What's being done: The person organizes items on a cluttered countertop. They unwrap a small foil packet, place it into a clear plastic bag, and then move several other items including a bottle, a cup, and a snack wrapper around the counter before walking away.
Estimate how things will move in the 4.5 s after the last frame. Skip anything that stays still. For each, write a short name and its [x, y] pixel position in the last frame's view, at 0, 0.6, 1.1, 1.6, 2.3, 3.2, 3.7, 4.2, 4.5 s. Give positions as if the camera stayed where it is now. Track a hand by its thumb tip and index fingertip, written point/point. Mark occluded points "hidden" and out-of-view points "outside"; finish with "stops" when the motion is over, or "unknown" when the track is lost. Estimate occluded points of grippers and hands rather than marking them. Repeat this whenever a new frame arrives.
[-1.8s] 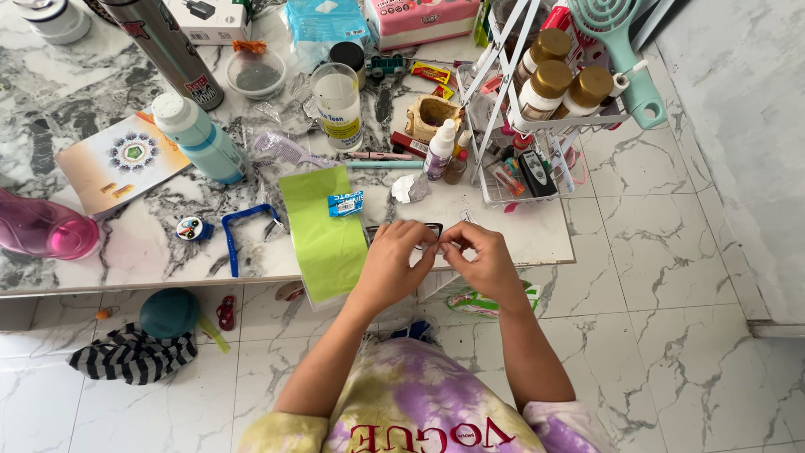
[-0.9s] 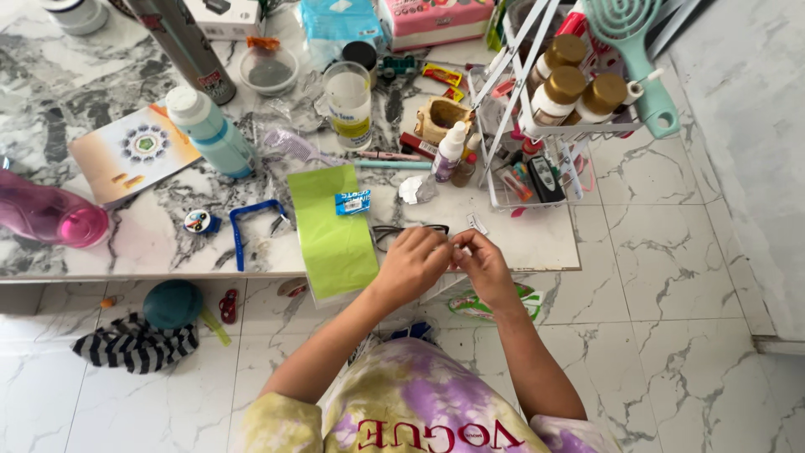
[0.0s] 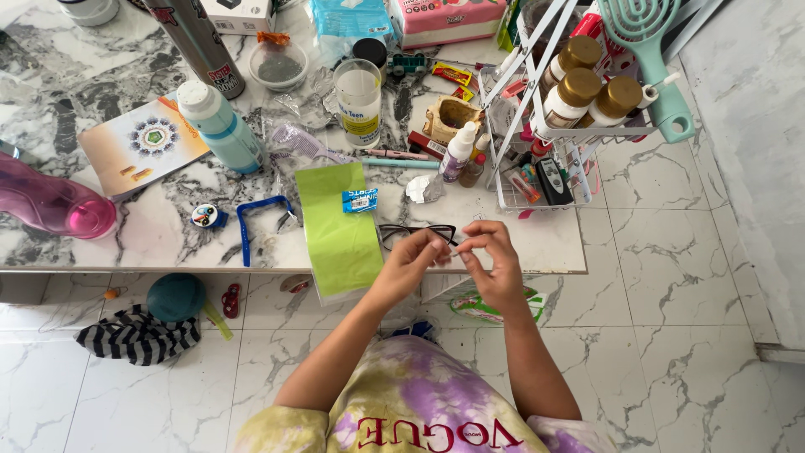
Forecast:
small foil wrapper scrap: [452, 250] [453, 263] [456, 255] [458, 248] [471, 228] [452, 200] stops
left hand: [442, 242]/[447, 251] [449, 264]/[447, 256] [450, 272]/[454, 263] [455, 253]/[451, 247] [433, 228]/[429, 225] [464, 262]/[448, 230] [332, 228]/[318, 216] [247, 234]/[233, 229] [299, 159]/[277, 150]
right hand: [465, 254]/[465, 252] [459, 261]/[461, 257] [457, 254]/[451, 253] [463, 249]/[462, 248] [478, 216]/[475, 216] [534, 202]/[536, 205] [460, 210]/[456, 194] [402, 207]/[396, 204] [390, 213]/[383, 209]

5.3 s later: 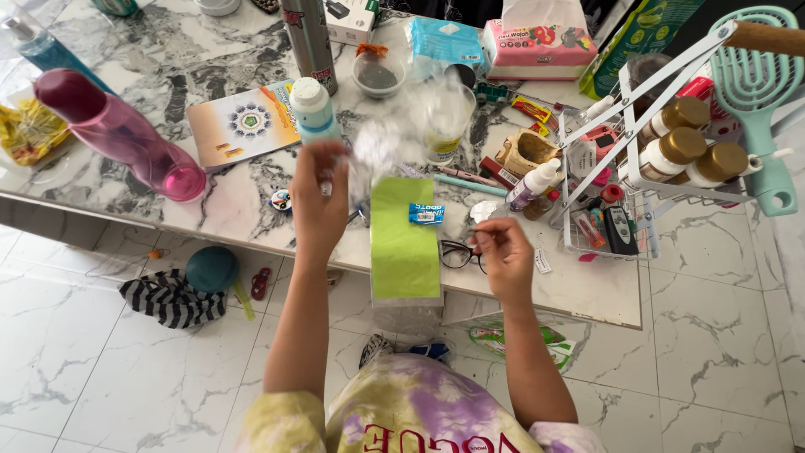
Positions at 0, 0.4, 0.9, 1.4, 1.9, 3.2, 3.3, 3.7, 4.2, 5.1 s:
clear plastic bag: [392, 136] [422, 195] [411, 195] [404, 178] [388, 202] stops
printed silver foil packet: hidden [414, 119] [414, 119] [414, 119] [389, 121] [448, 185] [453, 190] [473, 212] [486, 219] [479, 236]
left hand: [342, 167]/[340, 155] [367, 214]/[370, 210] [376, 208]/[377, 203] [346, 190]/[363, 192] [396, 128]/[389, 114] [422, 174]/[424, 165] [442, 189]/[434, 167] [463, 200]/[454, 165] [477, 223]/[476, 191] [475, 236]/[465, 194]
right hand: [480, 232]/[481, 228] [494, 179]/[496, 176] [436, 221]/[431, 171] [465, 132]/[468, 148] [470, 189]/[498, 161] [471, 183]/[474, 183] [475, 189]/[478, 192] [491, 217]/[495, 189] [495, 223]/[503, 194] [492, 237]/[496, 226]

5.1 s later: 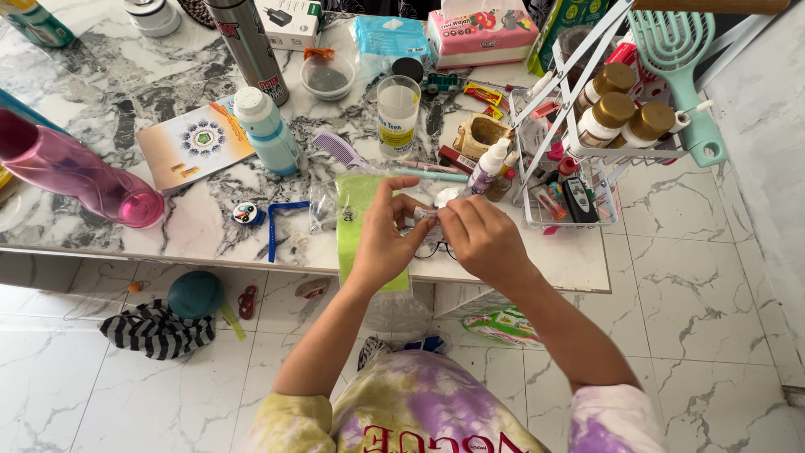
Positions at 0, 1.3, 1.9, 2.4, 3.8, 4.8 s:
printed silver foil packet: [428, 220] [431, 225] [435, 240] [434, 232] [437, 232] [448, 254]
left hand: [431, 222]/[416, 183] [437, 227]/[423, 194] [439, 227]/[428, 198] [430, 218]/[419, 191] [424, 218]/[414, 219] [449, 254]/[442, 248]
right hand: [447, 221]/[447, 209] [449, 229]/[451, 219] [448, 225]/[452, 220] [444, 226]/[457, 215] [452, 236]/[454, 221] [458, 247]/[464, 249]

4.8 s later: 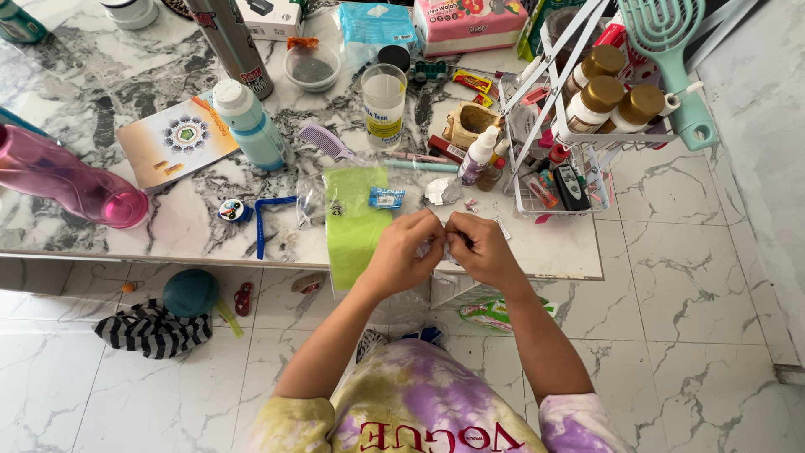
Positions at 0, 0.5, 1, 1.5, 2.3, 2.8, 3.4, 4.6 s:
printed silver foil packet: [439, 244] [456, 258] [454, 263] [467, 258] [460, 219] [444, 221] [462, 246] [462, 262]
left hand: [441, 244]/[434, 238] [449, 250]/[443, 248] [444, 262]/[449, 253] [446, 255]/[449, 245] [446, 232]/[437, 222] [451, 242]/[450, 214] [457, 242]/[450, 235] [444, 258]/[453, 253]
right hand: [451, 236]/[456, 239] [452, 238]/[451, 244] [454, 252]/[454, 257] [459, 239]/[449, 238] [464, 236]/[472, 222] [461, 238]/[459, 235] [463, 244]/[462, 232] [456, 243]/[457, 249]

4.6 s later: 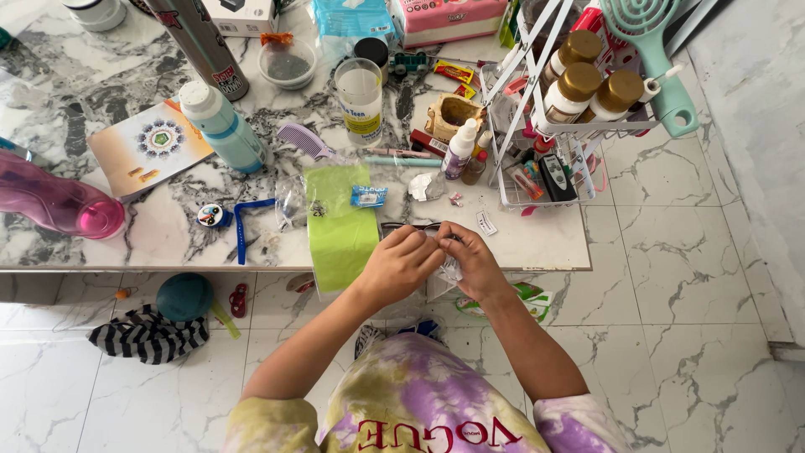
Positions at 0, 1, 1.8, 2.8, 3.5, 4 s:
printed silver foil packet: [448, 262] [436, 235] [447, 254] [459, 259] stops
left hand: [429, 259]/[437, 253] [431, 242]/[429, 244] [442, 253]/[438, 247] [450, 253]/[449, 247] [452, 256]/[445, 256] [448, 261]/[449, 259]
right hand: [442, 242]/[443, 248] [460, 249]/[466, 228] [452, 252]/[453, 245] [466, 250]/[459, 244] [467, 250]/[464, 248] [463, 253]/[465, 250]

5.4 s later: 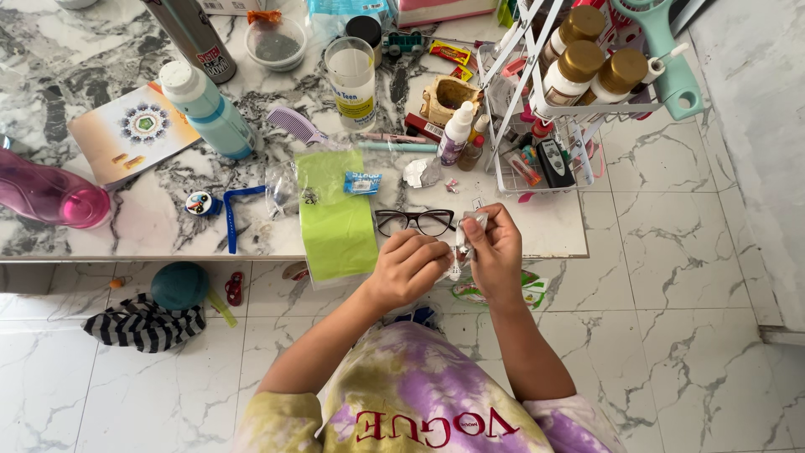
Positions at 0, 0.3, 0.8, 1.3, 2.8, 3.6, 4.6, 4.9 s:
printed silver foil packet: [468, 237] [492, 211] [467, 205] [499, 199] [442, 193] stops
small torn foil piece: hidden [400, 249] [409, 244] [418, 240] [506, 214] [490, 229] [486, 237] [479, 232]
left hand: [446, 257]/[444, 258] [413, 236]/[414, 234] [448, 232]/[438, 216] [437, 230]/[431, 233] [499, 215]/[493, 205] [484, 233]/[484, 228] [481, 242]/[477, 232] [474, 236]/[471, 231]
right hand: [473, 221]/[474, 220] [501, 195]/[502, 191] [464, 204]/[477, 198] [496, 189]/[507, 195] [503, 210]/[508, 201] [494, 230]/[497, 226] [492, 238]/[497, 240] [495, 241]/[493, 234]

